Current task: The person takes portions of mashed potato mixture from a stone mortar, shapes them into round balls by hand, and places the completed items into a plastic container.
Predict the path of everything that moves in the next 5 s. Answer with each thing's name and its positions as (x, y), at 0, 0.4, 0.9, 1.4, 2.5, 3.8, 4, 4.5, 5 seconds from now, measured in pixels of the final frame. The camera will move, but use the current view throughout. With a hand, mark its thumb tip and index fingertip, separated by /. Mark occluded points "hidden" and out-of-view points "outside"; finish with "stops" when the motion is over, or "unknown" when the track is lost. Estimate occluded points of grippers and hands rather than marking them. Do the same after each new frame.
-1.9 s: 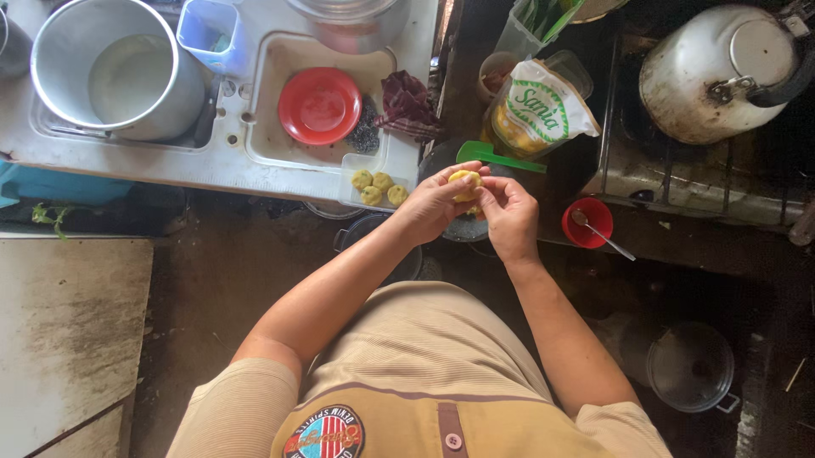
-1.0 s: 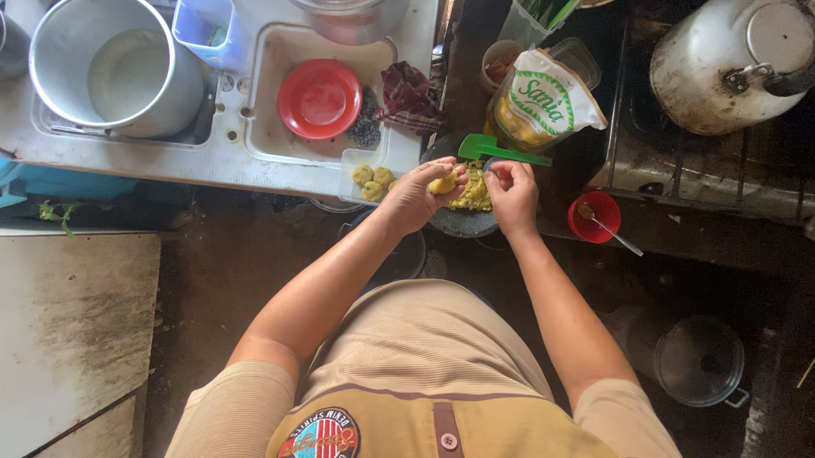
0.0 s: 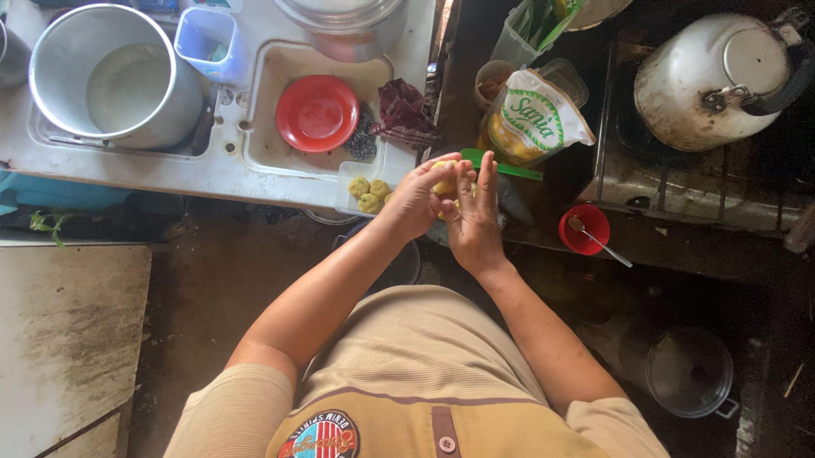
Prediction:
yellow mashed potato ball: (443, 178) (445, 179) (448, 186) (479, 175) (469, 182) (450, 190) (450, 193) (472, 179) (463, 188)
left hand: (447, 165)/(457, 155) (444, 166)/(457, 160) (433, 148)/(448, 149) (465, 182)/(472, 152) (455, 174)/(474, 151) (437, 167)/(466, 181) (441, 170)/(468, 182) (436, 172)/(446, 157) (463, 213)/(468, 157)
right hand: (445, 201)/(459, 160) (477, 176)/(493, 142) (444, 192)/(450, 160) (477, 170)/(466, 161) (476, 187)/(463, 170) (471, 186)/(475, 150) (463, 189)/(459, 166) (484, 176)/(485, 157) (478, 179)/(460, 170)

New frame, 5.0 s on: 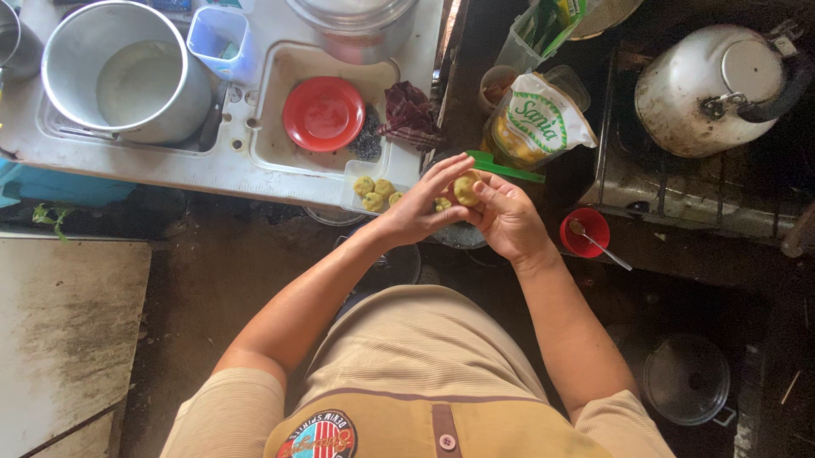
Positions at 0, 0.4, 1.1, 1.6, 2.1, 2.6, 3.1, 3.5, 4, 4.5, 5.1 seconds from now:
yellow mashed potato ball: (467, 190) (465, 190) (446, 199) (433, 172) (404, 177) (396, 181) (388, 179) stops
left hand: (466, 215)/(473, 160) (463, 208)/(479, 170) (437, 182)/(458, 178) (328, 169)/(341, 157) (301, 244)/(305, 239) (310, 252)/(309, 249) stops
right hand: (482, 182)/(465, 172) (471, 190)/(456, 183) (453, 185)/(434, 185) (438, 177)/(434, 170) (410, 186)/(416, 174) (412, 183)/(414, 180) (451, 212)/(442, 182) (443, 198)/(436, 182) (439, 202)/(437, 201) (443, 195)/(438, 185) (436, 204)/(438, 201)

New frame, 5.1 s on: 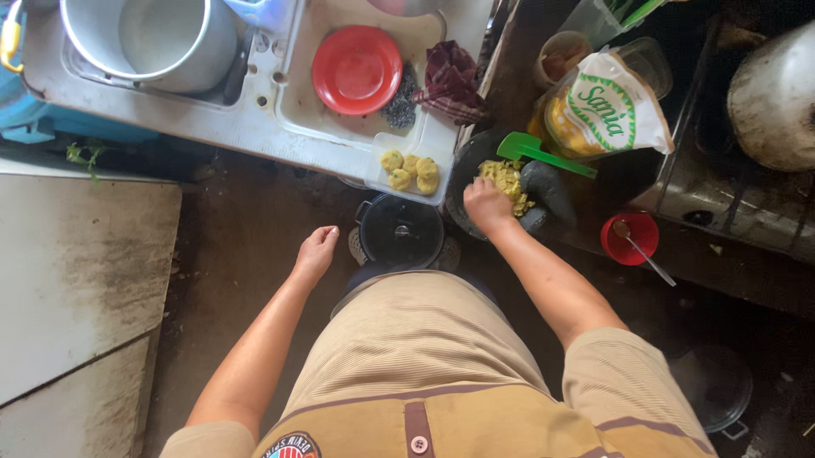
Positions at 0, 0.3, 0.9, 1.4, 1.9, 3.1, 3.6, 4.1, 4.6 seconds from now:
yellow mashed potato ball: hidden (501, 189) (514, 187) (512, 184) (511, 181) hidden (529, 201) hidden hidden
left hand: (336, 230)/(334, 228) (342, 228)/(342, 226) (358, 219)/(362, 219) (380, 213)/(386, 211) (377, 216)/(383, 215) (370, 219)/(375, 218) stops
right hand: (474, 194)/(475, 191) (506, 172)/(496, 172) (512, 175)/(511, 167) (537, 151)/(518, 181) (510, 186)/(513, 175) (511, 208)/(518, 199) (531, 183)/(527, 186) (506, 223)/(503, 209) (506, 220)/(499, 218)

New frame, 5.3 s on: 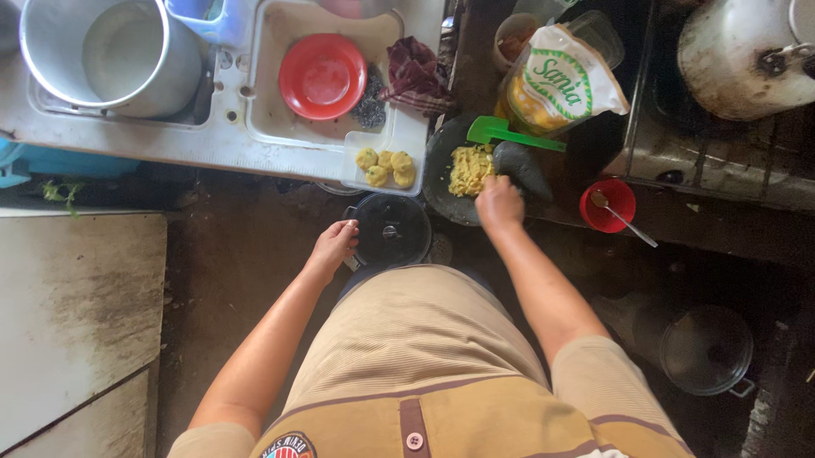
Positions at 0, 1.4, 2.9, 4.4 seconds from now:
right hand: (484, 194)/(490, 185) (520, 123)/(505, 156) (495, 166)/(495, 169) (519, 135)/(505, 160)

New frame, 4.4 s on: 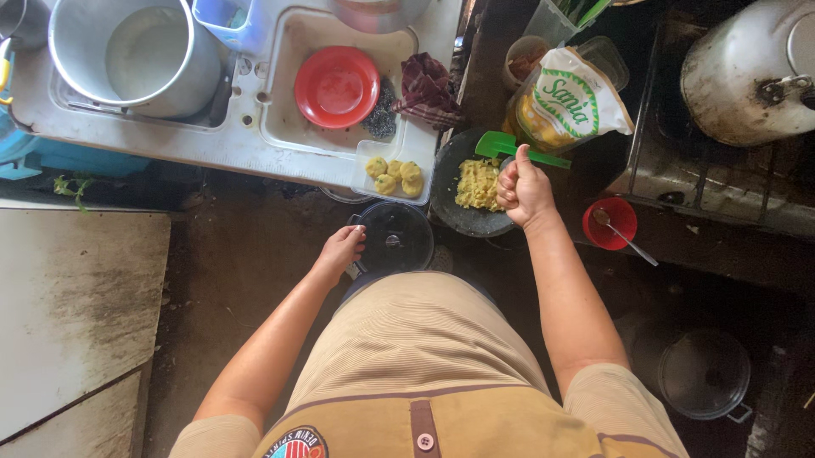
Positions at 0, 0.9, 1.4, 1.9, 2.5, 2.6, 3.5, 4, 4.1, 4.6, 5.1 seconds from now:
yellow mashed potato ball: hidden (478, 190) (487, 182) (497, 174) (467, 166) (462, 176) (468, 184) (487, 203) (484, 205) (484, 218) (491, 207)
left hand: (359, 229)/(365, 229) (474, 214)/(484, 156) (485, 204)/(496, 163) (483, 179)/(490, 142) (455, 157)/(480, 153) (453, 157)/(476, 154) (464, 160)/(491, 156) (471, 183)/(487, 166) (471, 185)/(487, 172) (473, 197)/(491, 194) (461, 202)/(472, 174)
right hand: (524, 148)/(510, 172) (493, 179)/(469, 171) (495, 176)/(476, 172) (525, 157)/(493, 153) (462, 216)/(475, 168) (471, 211)/(485, 167) (462, 207)/(475, 160) (501, 181)/(474, 178) (508, 179)/(474, 178) (506, 177)/(466, 179) (499, 180)/(473, 176)

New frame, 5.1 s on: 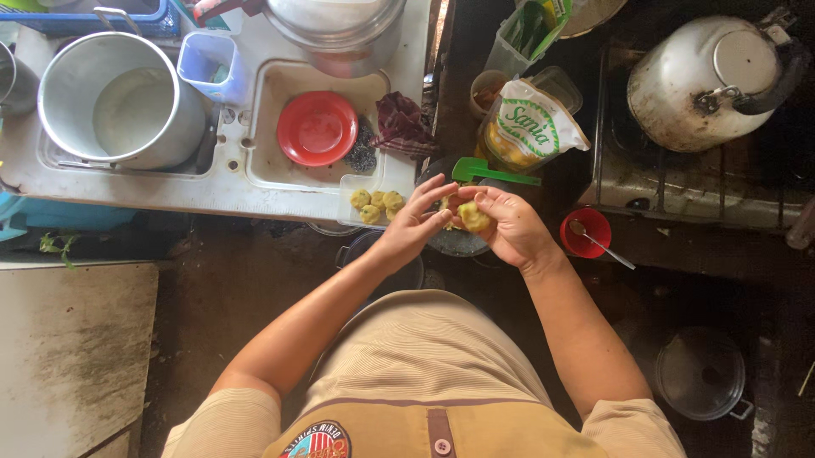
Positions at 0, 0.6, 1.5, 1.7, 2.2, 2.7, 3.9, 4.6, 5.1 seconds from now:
yellow mashed potato ball: (474, 216) (469, 207) (468, 206) (470, 209) (436, 204) (440, 213) (446, 208) stops
left hand: (446, 214)/(454, 188) (438, 200)/(428, 168) (450, 199)/(437, 159) (450, 200)/(435, 160) (420, 176)/(450, 172) (430, 175)/(467, 186) (436, 169)/(475, 183) (450, 176)/(474, 175) (441, 169)/(473, 177)
right hand: (479, 190)/(455, 189) (473, 187)/(457, 182) (465, 192)/(457, 175) (468, 190)/(463, 177) (462, 204)/(459, 164) (446, 219)/(450, 175) (445, 206)/(449, 177) (447, 213)/(457, 185) (464, 199)/(452, 188)

